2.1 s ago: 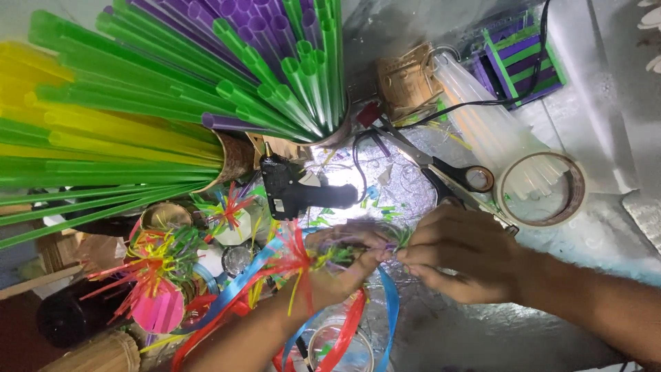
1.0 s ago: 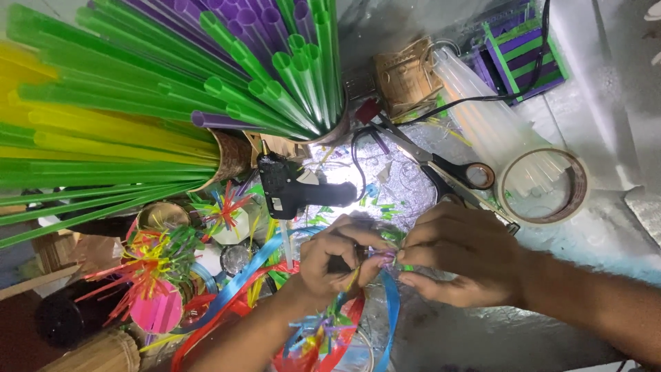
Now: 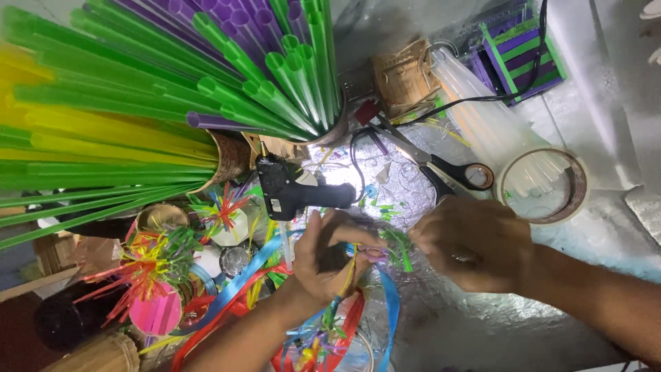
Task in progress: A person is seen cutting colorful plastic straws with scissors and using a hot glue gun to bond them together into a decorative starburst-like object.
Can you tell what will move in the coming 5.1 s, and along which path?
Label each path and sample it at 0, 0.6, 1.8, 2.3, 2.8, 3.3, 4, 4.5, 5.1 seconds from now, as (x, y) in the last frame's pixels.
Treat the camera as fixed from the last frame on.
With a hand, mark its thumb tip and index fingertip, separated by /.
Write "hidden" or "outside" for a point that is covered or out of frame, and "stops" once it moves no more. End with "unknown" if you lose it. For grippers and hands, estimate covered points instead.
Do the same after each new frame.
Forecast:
straw starburst wand with red tassel: (330, 310) (323, 218) (319, 204) (319, 206) (317, 207) (313, 207) (378, 220) (398, 203) (403, 188)
left hand: (366, 251)/(314, 214) (369, 248)/(336, 243) (359, 245)/(321, 201) (360, 247)/(318, 199) (360, 240)/(325, 208) (341, 243)/(355, 216) (360, 251)/(377, 260) (372, 248)/(390, 233) (358, 243)/(379, 244)
right hand: (429, 240)/(420, 247) (438, 232)/(444, 237) (398, 290)/(382, 256) (398, 292)/(382, 257) (412, 272)/(406, 232) (413, 273)/(392, 228) (402, 262)/(393, 266) (414, 224)/(396, 221) (396, 236)/(389, 214)

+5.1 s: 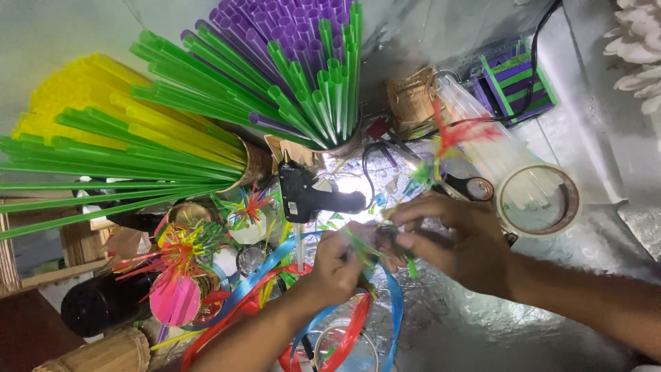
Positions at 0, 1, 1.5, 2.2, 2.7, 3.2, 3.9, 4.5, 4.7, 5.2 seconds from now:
straw starburst wand with red tassel: (411, 192) (475, 123) (399, 112) (401, 104) stops
blue plastic ribbon: (278, 254) (278, 254) (278, 254) (278, 254) (278, 254) (278, 254) (278, 254) (278, 254) (278, 254) (324, 290)
red plastic ribbon: (251, 298) (251, 298) (251, 298) (251, 298) (251, 298) (251, 298) (251, 298) (251, 298) (251, 298) (316, 289)
thin yellow-green straw strips: hidden hidden hidden hidden hidden (272, 236) (272, 236) (272, 236) (270, 233) (240, 269)
left hand: (368, 243)/(387, 246) (381, 240)/(381, 239) (387, 247)/(385, 246) (373, 238)/(387, 211) (387, 248)/(394, 223) (362, 300)/(359, 296) (301, 289)/(289, 292) (270, 255)/(267, 246) (288, 254)/(272, 244) (255, 286)/(225, 258)
right hand: (403, 238)/(398, 217) (374, 148)/(368, 140) (345, 153)/(355, 148) (390, 215)/(385, 210) (399, 229)/(395, 237) (420, 251)/(421, 251) (436, 237)/(435, 249) (425, 259)/(425, 260) (425, 263)/(422, 263) (422, 262)/(419, 263)

